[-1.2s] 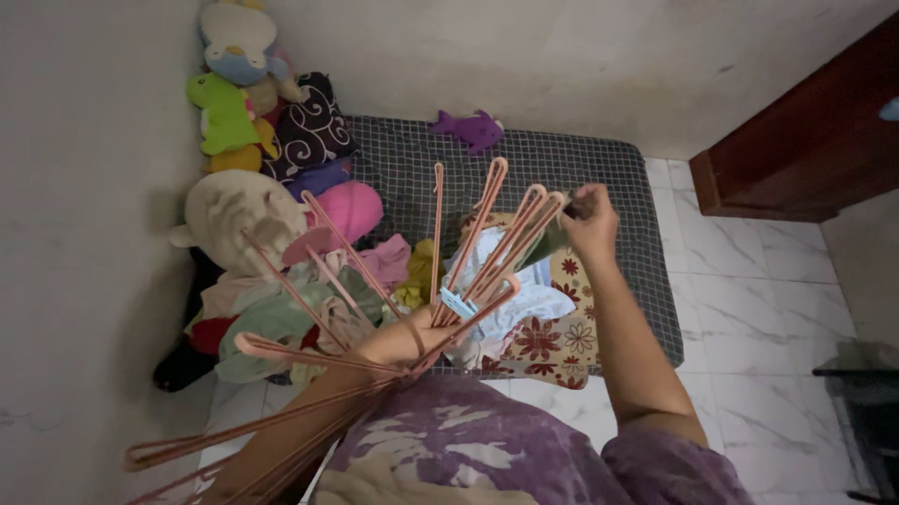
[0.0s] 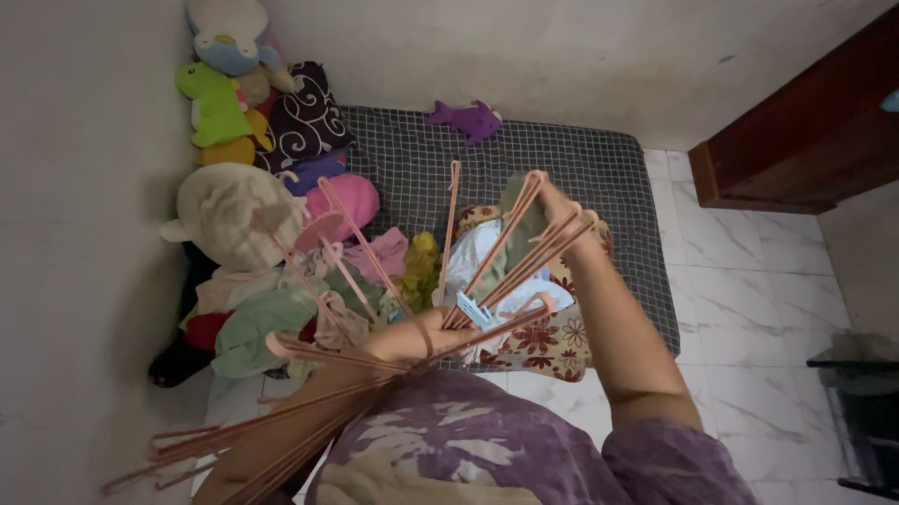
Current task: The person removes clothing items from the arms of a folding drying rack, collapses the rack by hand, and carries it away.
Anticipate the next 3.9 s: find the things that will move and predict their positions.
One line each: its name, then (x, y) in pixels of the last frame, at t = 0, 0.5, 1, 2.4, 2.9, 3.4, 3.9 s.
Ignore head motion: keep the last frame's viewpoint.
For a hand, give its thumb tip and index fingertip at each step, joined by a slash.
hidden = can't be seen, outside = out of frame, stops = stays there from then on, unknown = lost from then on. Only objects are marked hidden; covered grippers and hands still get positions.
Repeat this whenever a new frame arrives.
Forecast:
pink folding drying rack: (419, 337) (417, 335) (415, 315) (407, 294) (412, 316) (377, 300) (361, 270)
olive green garment: (523, 224) (513, 199) (495, 237) (511, 264) (649, 206) (594, 243) (467, 303)
left hand: (476, 333)/(476, 337) (476, 311)/(472, 323) (345, 333)/(383, 283) (438, 322)/(431, 319) (410, 314)/(404, 311) (348, 288)/(344, 295) (290, 291)/(314, 308)
right hand: (517, 194)/(520, 189) (511, 200)/(519, 200) (504, 222)/(534, 185) (545, 229)/(578, 203) (782, 202)/(851, 188) (559, 196)/(557, 175) (474, 335)/(466, 344)

